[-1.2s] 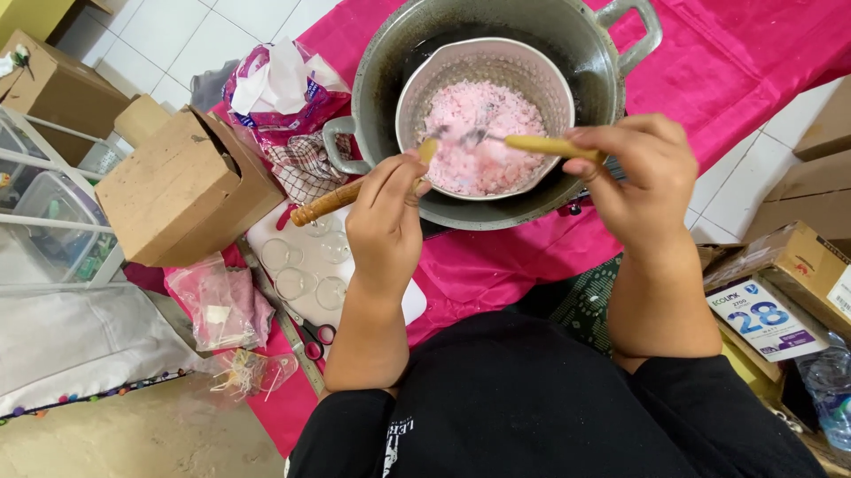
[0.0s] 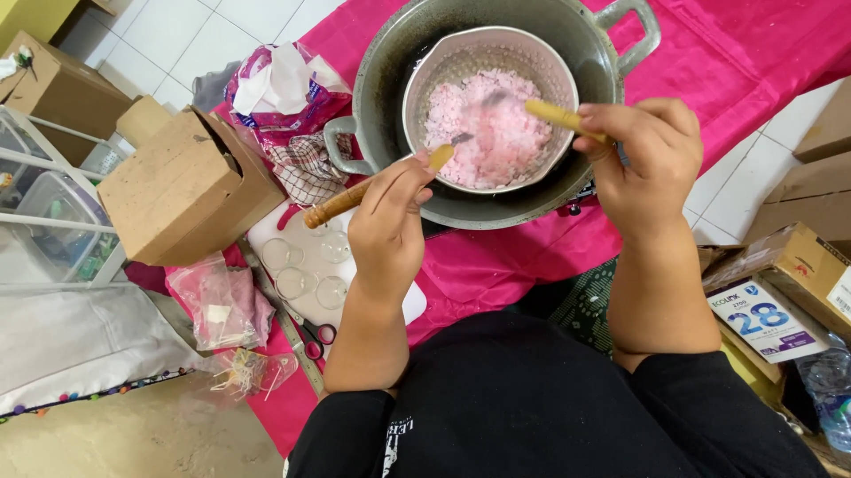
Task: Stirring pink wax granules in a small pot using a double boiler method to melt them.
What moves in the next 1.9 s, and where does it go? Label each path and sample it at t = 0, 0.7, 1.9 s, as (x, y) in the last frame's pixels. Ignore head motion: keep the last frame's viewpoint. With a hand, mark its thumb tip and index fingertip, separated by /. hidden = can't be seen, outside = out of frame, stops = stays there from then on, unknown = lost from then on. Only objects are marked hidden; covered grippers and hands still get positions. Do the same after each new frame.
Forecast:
metal spoon with yellow handle: (549, 114) (572, 139) (564, 142)
left hand: (415, 183)/(430, 174) (435, 171)/(438, 163) (442, 190)/(437, 179)
right hand: (578, 119)/(588, 123) (584, 134)/(607, 126) (588, 165)/(612, 139)

